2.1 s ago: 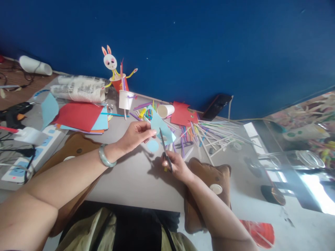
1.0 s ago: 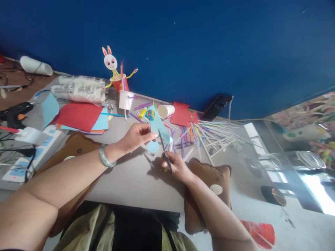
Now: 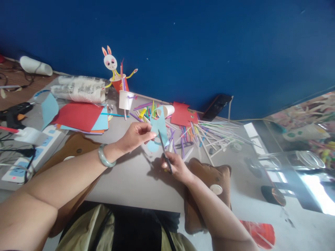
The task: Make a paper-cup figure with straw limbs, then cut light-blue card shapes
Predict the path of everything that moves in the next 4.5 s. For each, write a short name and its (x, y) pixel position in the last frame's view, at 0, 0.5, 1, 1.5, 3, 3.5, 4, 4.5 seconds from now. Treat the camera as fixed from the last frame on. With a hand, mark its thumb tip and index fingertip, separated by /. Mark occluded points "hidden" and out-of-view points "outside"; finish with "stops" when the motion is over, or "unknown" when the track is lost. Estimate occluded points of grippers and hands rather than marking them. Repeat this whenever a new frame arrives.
light-blue card piece with holes: (160, 126) (161, 128) (161, 128) (163, 129) (167, 130) (169, 132) (169, 135) (169, 137)

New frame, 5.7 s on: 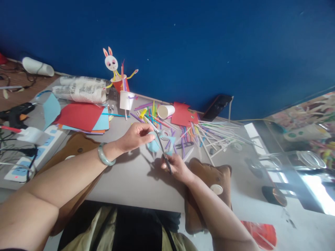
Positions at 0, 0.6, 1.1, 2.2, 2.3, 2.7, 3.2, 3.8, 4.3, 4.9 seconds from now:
black-handled scissors: (164, 154) (174, 147) (185, 141) (153, 163) (150, 165) stops
light-blue card piece with holes: (167, 142) (158, 145) (158, 145) (158, 145) (158, 145) (155, 140) (178, 134) (182, 139) stops
small light-blue card circle: (153, 135) (149, 131) hidden hidden hidden hidden hidden hidden hidden (141, 152)
left hand: (155, 136)/(151, 140) (153, 132)/(149, 134) (154, 134)/(152, 136) (140, 141)/(140, 141) (139, 141)/(140, 140) (139, 139)/(142, 140) (140, 139)/(141, 138) stops
right hand: (159, 165)/(166, 166) (167, 148)/(176, 152) (177, 136)/(181, 141) (163, 168)/(163, 163) (159, 170)/(160, 164) (160, 146)/(160, 142) (182, 135)/(182, 134) (159, 133)/(159, 132) (155, 130)/(154, 131) (153, 149)/(153, 145)

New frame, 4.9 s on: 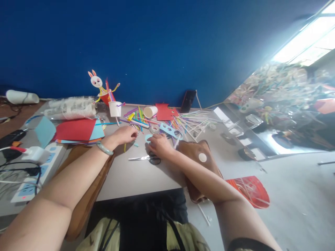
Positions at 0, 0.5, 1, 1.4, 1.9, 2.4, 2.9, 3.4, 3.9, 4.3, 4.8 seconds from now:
white marker with yellow ends: (166, 148) (169, 146) (162, 140) (163, 148) stops
left hand: (135, 138)/(134, 139) (135, 141)/(137, 141) (137, 142)/(138, 142) (137, 140)/(139, 140) (137, 140)/(139, 140) (137, 140)/(137, 142) (137, 139)/(137, 141) (139, 136)/(138, 138) (139, 137)/(138, 139) (139, 134)/(140, 134) (137, 140)/(138, 140)
right hand: (148, 144)/(148, 141) (174, 141)/(172, 140) (168, 145)/(166, 141) (163, 144)/(161, 137) (168, 133)/(170, 127) (184, 113)/(182, 114) (178, 146)/(178, 144) (174, 145)/(175, 147) (179, 128)/(175, 127) (170, 126)/(169, 120) (167, 131)/(167, 125)

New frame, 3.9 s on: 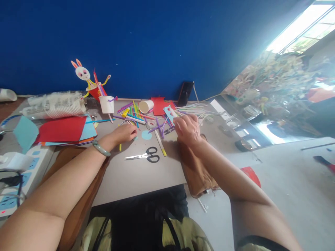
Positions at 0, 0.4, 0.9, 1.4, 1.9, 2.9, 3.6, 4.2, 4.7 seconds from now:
small light-blue card circle: (136, 139) (136, 139) (136, 139) (136, 139) (136, 139) hidden (143, 125) hidden hidden
white marker with pink ends: hidden hidden hidden (156, 134) (158, 126) (154, 128) (147, 124) (144, 130) (143, 128)
left hand: (135, 134)/(134, 136) (135, 131)/(136, 131) (133, 137)/(134, 137) (135, 137)/(135, 138) (137, 119)/(136, 123) (138, 145)/(140, 147) (148, 128)/(147, 128) (144, 125)/(143, 129) (142, 122)/(142, 127)
right hand: (177, 123)/(173, 121) (167, 121)/(167, 115) (164, 127)/(164, 120) (154, 135)/(153, 130) (155, 132)/(150, 130) (152, 133)/(147, 125) (152, 141)/(151, 126) (149, 140)/(151, 142) (149, 140)/(153, 145)

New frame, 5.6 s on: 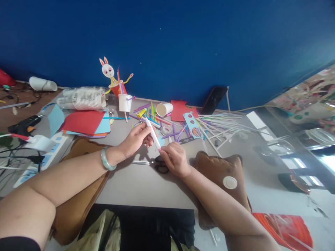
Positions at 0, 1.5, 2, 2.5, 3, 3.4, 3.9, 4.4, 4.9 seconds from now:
white marker with pink ends: (153, 135) (156, 156) (156, 156) (145, 139) (148, 146) (151, 150) (152, 154) (152, 157) (152, 158)
black pen: hidden hidden hidden hidden (183, 142) (182, 144) (176, 136) (169, 142) (168, 143)
left hand: (154, 126)/(155, 131) (166, 149)/(164, 157) (165, 150)/(162, 158) (149, 130)/(153, 132) (157, 136)/(158, 142) (161, 140)/(159, 145) (163, 145)/(161, 148) (165, 148)/(161, 151) (165, 149)/(161, 153)
right hand: (161, 150)/(160, 152) (172, 138)/(171, 143) (170, 139)/(170, 144) (157, 158)/(157, 155) (192, 139)/(189, 137) (190, 142)/(186, 141) (173, 137)/(174, 139) (169, 139)/(169, 148) (167, 140)/(168, 149)

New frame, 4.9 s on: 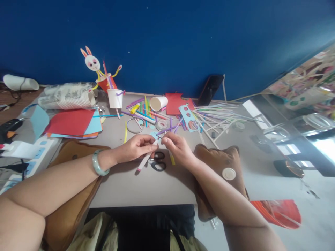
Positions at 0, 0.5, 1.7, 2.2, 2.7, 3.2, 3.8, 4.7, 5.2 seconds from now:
white marker with pink ends: (147, 157) (146, 157) (147, 157) (147, 157) (146, 157) (148, 154) (153, 148) (161, 134) (171, 130)
black pen: (163, 139) (162, 140) (161, 138) (161, 138) (161, 139) (175, 125) (185, 134) stops
left hand: (160, 146)/(156, 151) (160, 146)/(156, 150) (159, 147)/(156, 152) (159, 148)/(157, 151) (158, 149)/(156, 153) (157, 145)/(157, 147) (155, 136)/(149, 142) (153, 124)/(153, 125) (166, 103)/(167, 102)
right hand: (161, 136)/(164, 145) (161, 136)/(164, 144) (162, 138)/(166, 145) (162, 139)/(167, 146) (162, 140)/(166, 147) (173, 128)/(176, 130) (153, 152)/(143, 145) (161, 145)/(156, 140) (165, 139)/(162, 135)

